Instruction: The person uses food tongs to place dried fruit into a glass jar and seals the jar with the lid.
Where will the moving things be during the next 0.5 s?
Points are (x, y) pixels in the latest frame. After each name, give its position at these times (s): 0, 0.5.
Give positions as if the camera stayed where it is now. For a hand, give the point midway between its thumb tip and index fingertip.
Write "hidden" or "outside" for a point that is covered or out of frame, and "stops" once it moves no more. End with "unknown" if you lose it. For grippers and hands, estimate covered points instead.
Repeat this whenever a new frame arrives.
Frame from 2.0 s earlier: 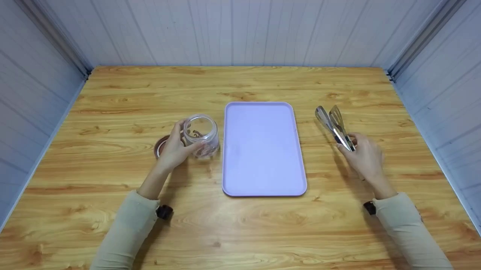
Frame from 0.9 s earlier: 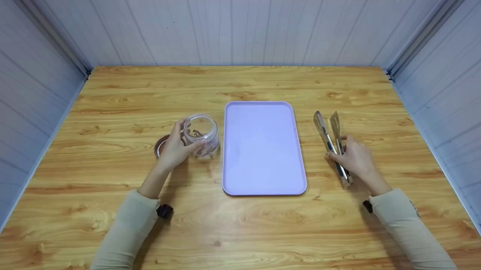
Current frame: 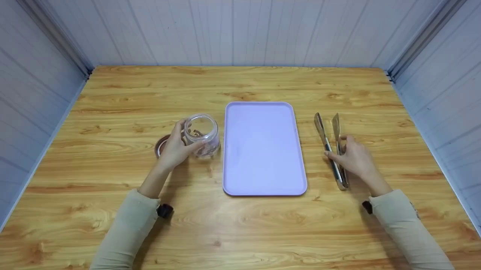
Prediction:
right hand: (331, 143) (334, 130)

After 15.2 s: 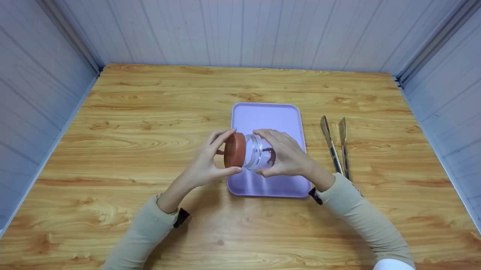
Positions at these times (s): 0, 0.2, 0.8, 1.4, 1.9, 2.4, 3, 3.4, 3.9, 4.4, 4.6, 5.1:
reddish-brown jar lid: (234, 151) (237, 151) (241, 152) (243, 154) stops

